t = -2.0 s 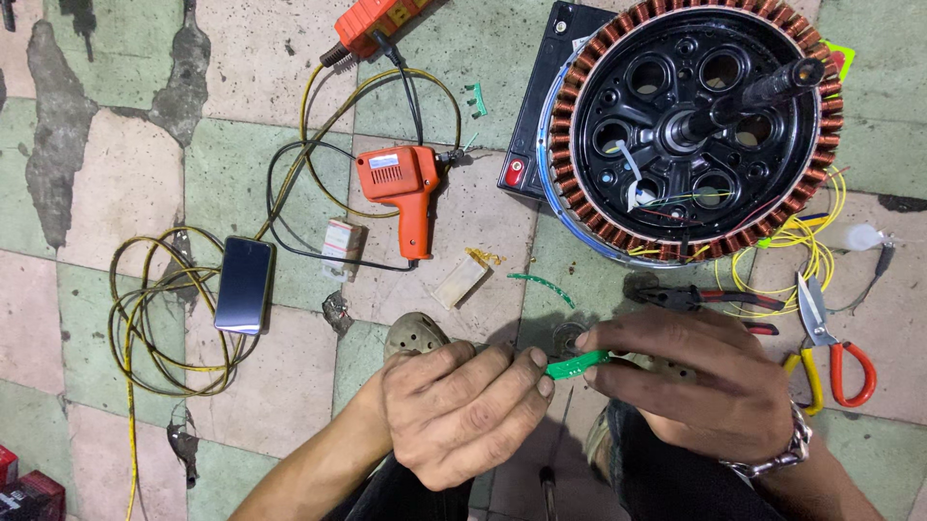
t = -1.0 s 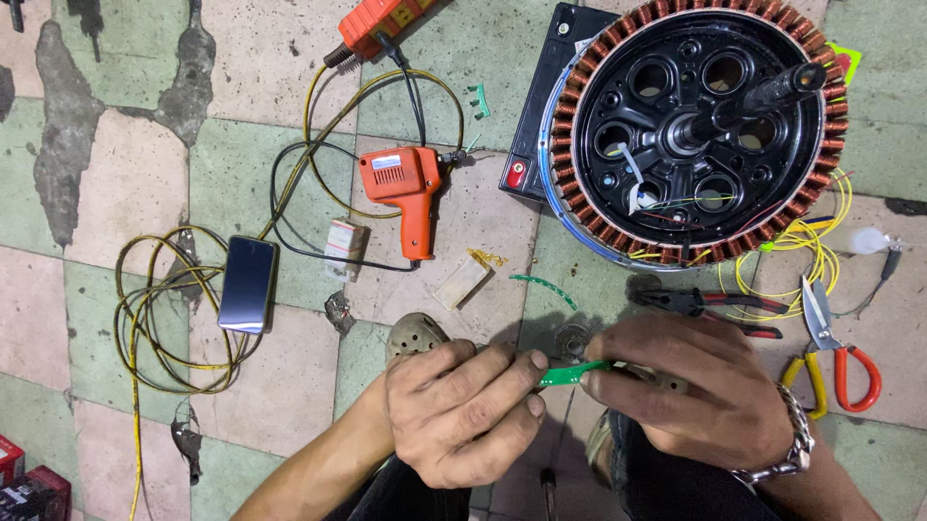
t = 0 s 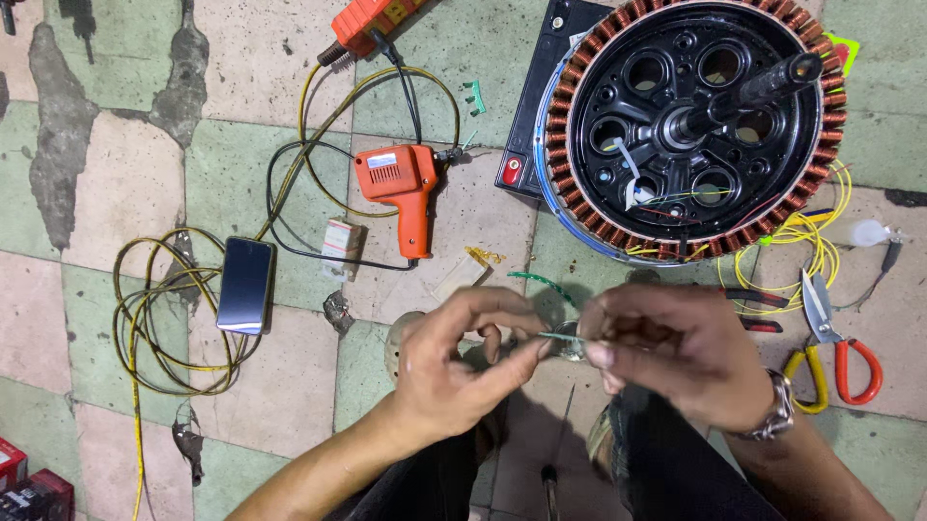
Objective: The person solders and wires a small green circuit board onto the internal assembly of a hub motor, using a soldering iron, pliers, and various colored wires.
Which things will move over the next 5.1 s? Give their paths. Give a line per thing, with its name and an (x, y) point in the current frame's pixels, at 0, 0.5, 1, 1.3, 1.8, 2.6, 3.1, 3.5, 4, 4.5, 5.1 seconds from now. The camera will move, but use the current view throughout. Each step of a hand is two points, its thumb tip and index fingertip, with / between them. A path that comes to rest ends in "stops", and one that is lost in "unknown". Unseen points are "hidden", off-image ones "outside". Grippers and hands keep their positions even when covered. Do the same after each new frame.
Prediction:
small green circuit board: (561, 337) (556, 324) (554, 318) (554, 319) (550, 319) (549, 319) (548, 319) (557, 374) (559, 388) (558, 392) (554, 342)
left hand: (537, 348)/(522, 309) (536, 336)/(525, 301) (526, 333)/(526, 308) (525, 338)/(530, 313) (531, 337)/(529, 328) (531, 333)/(529, 329) (528, 334)/(527, 328) (528, 379)/(521, 364) (522, 394)/(520, 375) (509, 388)/(520, 379) (533, 353)/(525, 334)
right hand: (596, 353)/(587, 339) (594, 330)/(574, 322) (590, 329)/(577, 313) (591, 330)/(581, 313) (584, 332)/(579, 317) (580, 332)/(575, 319) (578, 334)/(575, 320) (593, 376)/(591, 360) (594, 390)/(589, 378) (597, 391)/(591, 381) (590, 348)/(586, 333)

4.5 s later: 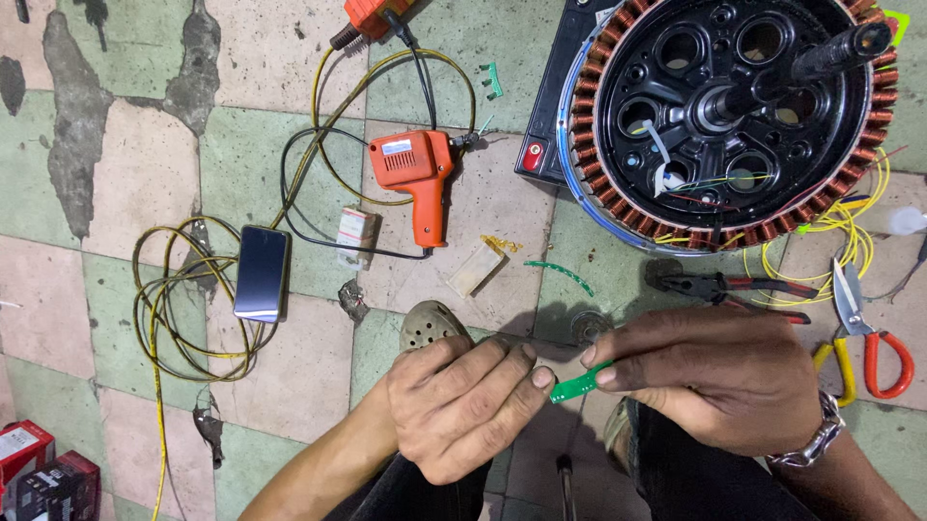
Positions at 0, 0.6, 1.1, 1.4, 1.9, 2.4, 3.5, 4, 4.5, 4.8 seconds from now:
small green circuit board: (578, 385) (573, 331) (571, 330) (568, 320) (569, 353) (572, 359) (569, 330) (568, 324) (566, 333) (567, 333)
left hand: (526, 380)/(538, 371) (551, 343)/(542, 323) (552, 342)/(542, 323) (546, 332)/(543, 321) (542, 360)/(537, 340) (550, 360)/(545, 339) (547, 345)/(544, 327) (546, 338)/(546, 324) (547, 340)/(548, 320) (545, 338)/(544, 316)
right hand: (618, 383)/(613, 373) (611, 338)/(607, 322) (612, 340)/(604, 325) (606, 334)/(601, 315) (608, 359)/(601, 338) (609, 366)/(605, 348) (605, 343)/(597, 323) (603, 344)/(598, 315) (612, 350)/(604, 328) (614, 350)/(603, 330)

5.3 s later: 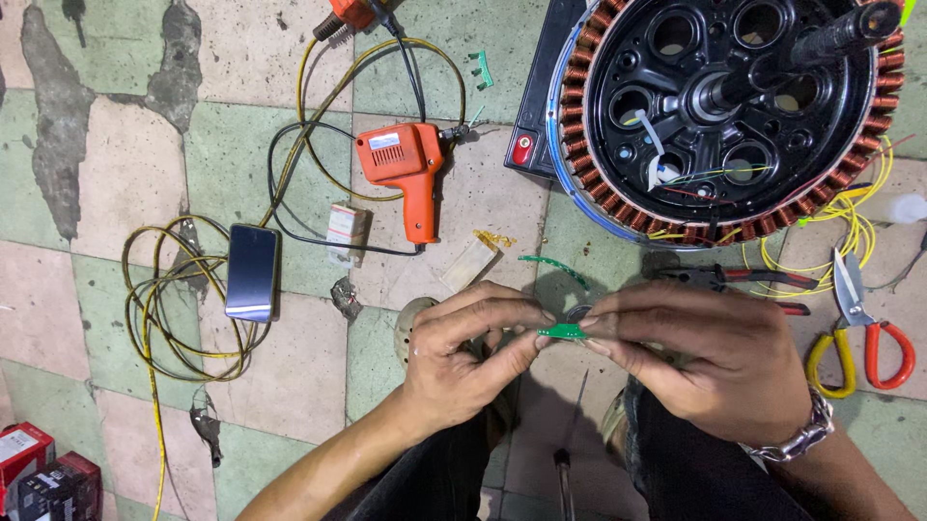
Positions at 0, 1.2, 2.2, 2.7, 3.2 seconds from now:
small green circuit board: (563, 331) (612, 333) (621, 311) (641, 278) (646, 271)
left hand: (542, 340)/(543, 316) (584, 340)/(595, 319) (602, 327)/(599, 307) (616, 289)/(609, 271) (619, 279)/(622, 249)
right hand: (607, 347)/(596, 322) (647, 350)/(645, 327) (663, 324)/(646, 304) (682, 291)/(657, 274) (686, 285)/(658, 266)

